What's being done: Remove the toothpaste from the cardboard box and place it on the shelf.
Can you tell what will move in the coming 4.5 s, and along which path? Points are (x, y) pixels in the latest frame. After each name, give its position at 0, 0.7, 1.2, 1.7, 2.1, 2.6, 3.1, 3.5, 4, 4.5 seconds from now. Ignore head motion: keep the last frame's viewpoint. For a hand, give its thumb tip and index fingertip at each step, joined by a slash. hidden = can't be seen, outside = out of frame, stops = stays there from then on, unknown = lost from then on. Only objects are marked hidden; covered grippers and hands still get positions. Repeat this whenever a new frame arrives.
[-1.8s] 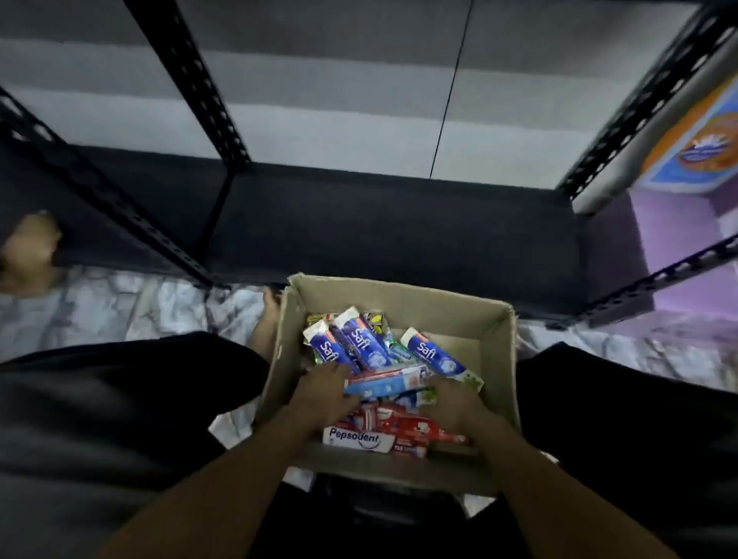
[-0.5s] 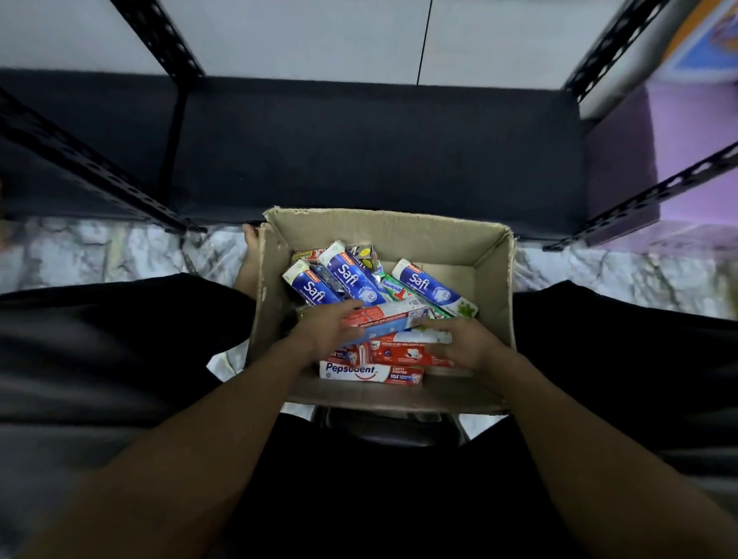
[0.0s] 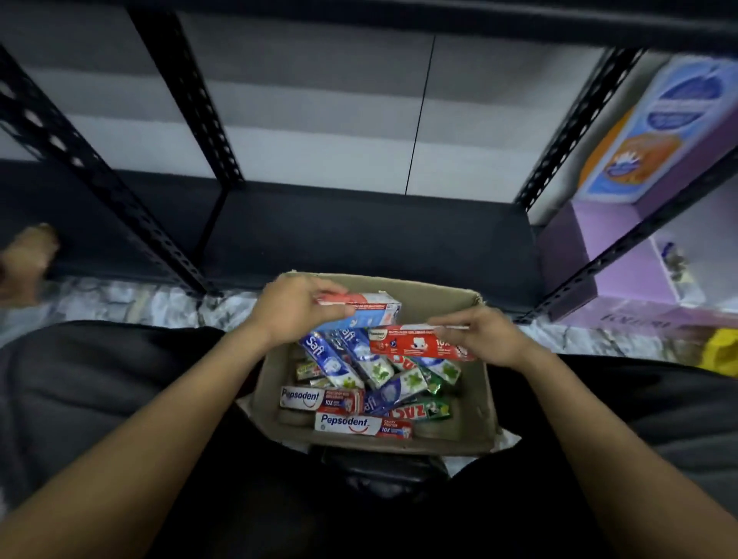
blue and red Pepsodent toothpaste box: (355, 310) outside outside outside outside outside outside outside stops
red and white Pepsodent toothpaste box: (420, 342) outside outside outside outside outside outside outside outside outside
left hand: (357, 312)/(346, 293) outside outside outside outside outside outside outside outside (378, 226)/(378, 200)
right hand: (436, 333)/(429, 326) outside outside outside outside outside outside outside outside (398, 242)/(398, 213)

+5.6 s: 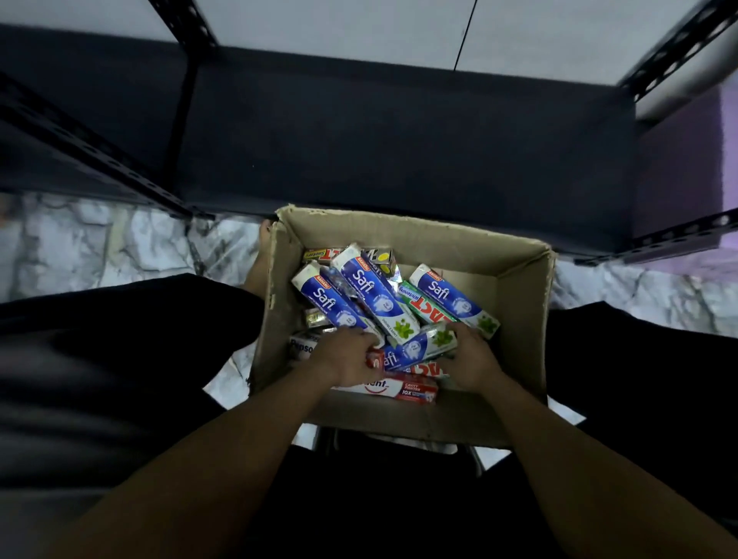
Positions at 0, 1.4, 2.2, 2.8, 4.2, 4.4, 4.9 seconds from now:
red and white Pepsodent toothpaste box: (329, 350) (326, 388) hidden hidden hidden hidden hidden
blue Safi toothpaste box: (416, 348) (437, 366) hidden hidden hidden hidden hidden
left hand: (388, 376)/(376, 343) (348, 361)/(335, 364) unknown
right hand: (432, 366)/(445, 328) (457, 357)/(441, 332) unknown

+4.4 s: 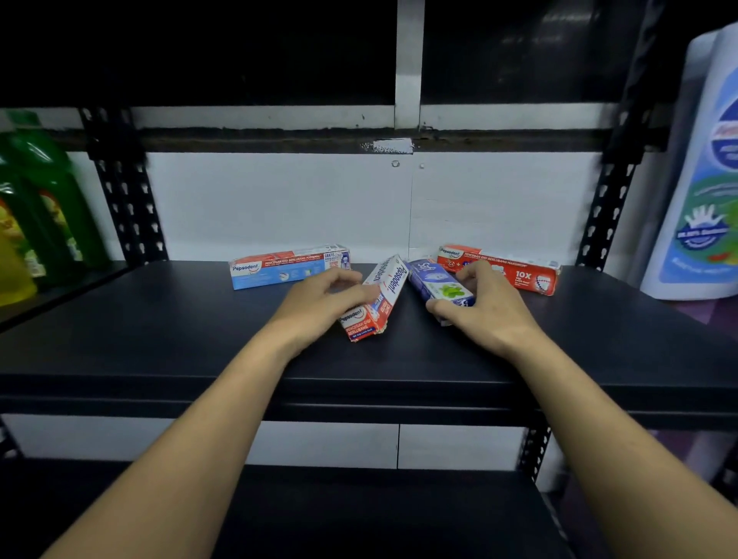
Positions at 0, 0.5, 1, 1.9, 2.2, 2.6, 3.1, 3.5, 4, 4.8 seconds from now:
red and white Pepsodent toothpaste box: (375, 299) (368, 286) (369, 287) (357, 292) stops
blue Safi toothpaste box: (439, 286) (439, 286) (442, 285) (467, 295) stops
left hand: (379, 291)/(369, 282) (360, 316)/(362, 276) (367, 316)/(361, 284) (364, 339)/(346, 288) (380, 476)/(375, 423) outside outside outside outside outside
right hand: (430, 306)/(454, 280) (442, 309)/(447, 274) (450, 306)/(455, 277) (493, 348)/(493, 312) (457, 465)/(448, 423) outside outside outside outside outside

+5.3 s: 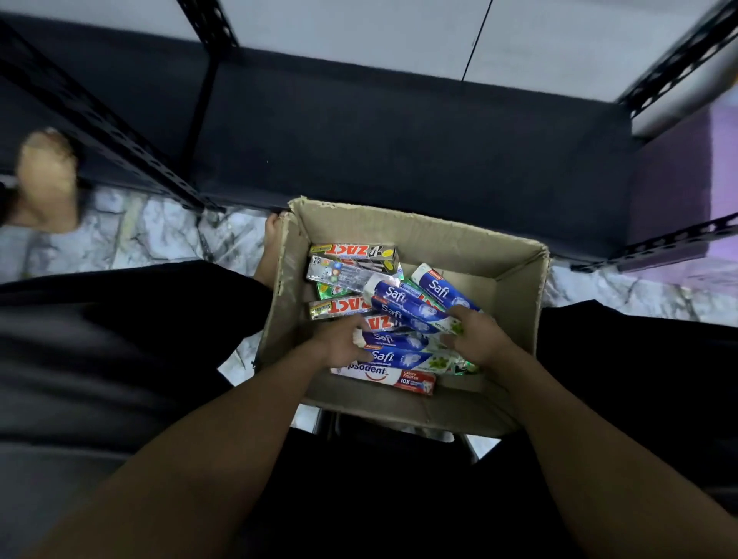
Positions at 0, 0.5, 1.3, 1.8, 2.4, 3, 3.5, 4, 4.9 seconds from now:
blue Safi toothpaste box: (409, 353) (390, 342) hidden hidden hidden hidden hidden hidden hidden
blue Safi toothpaste box: (413, 304) (444, 291) hidden hidden hidden hidden hidden hidden hidden
silver Zact toothpaste box: (345, 274) (345, 274) (345, 274) (345, 274) (345, 274) (345, 274) (345, 274) (345, 274) (360, 282)
left hand: (370, 359)/(366, 337) (366, 320)/(375, 300) unknown
right hand: (441, 336)/(448, 310) (471, 298)/(449, 263) unknown

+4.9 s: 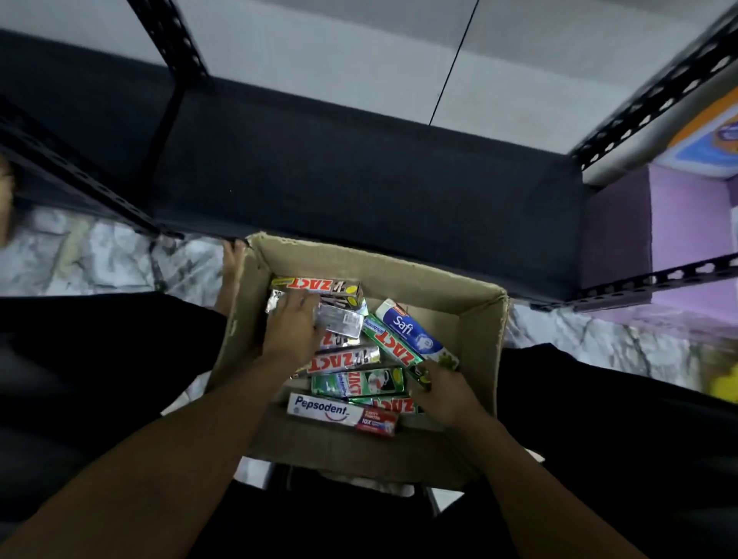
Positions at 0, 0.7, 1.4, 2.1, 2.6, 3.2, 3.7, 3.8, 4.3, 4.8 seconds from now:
silver Zact toothpaste box: (323, 316) (338, 338) (327, 366) (327, 363) (343, 363) (422, 350) hidden hidden hidden hidden
green Zact toothpaste box: (394, 347) (398, 348) (393, 347) (391, 351) (388, 353) (552, 307) hidden hidden hidden hidden
left hand: (319, 325)/(316, 300) (341, 366)/(319, 343) (334, 391)/(314, 367) (326, 403)/(317, 373) (336, 394)/(320, 374) (410, 354)/(415, 311) unknown
right hand: (408, 389)/(414, 368) (400, 390)/(421, 366) (390, 405)/(413, 371) (408, 397)/(419, 379) (401, 374)/(407, 371) (588, 336)/(608, 279) unknown

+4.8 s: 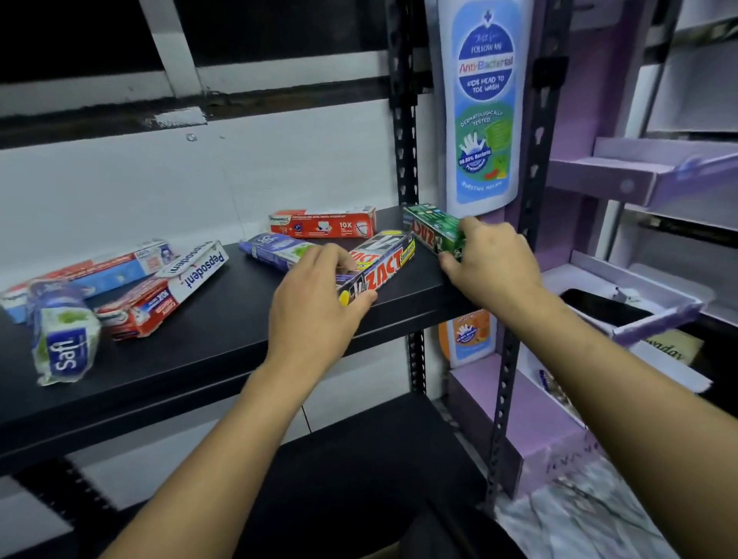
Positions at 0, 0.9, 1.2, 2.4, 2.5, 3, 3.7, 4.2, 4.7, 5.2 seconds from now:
left hand: (375, 291)/(353, 271) (369, 287)/(356, 261) (366, 312)/(354, 279) outside outside outside outside outside outside outside
right hand: (447, 251)/(467, 240) (450, 232)/(459, 210) (447, 263)/(457, 231) outside outside outside outside outside outside outside/(306, 530)

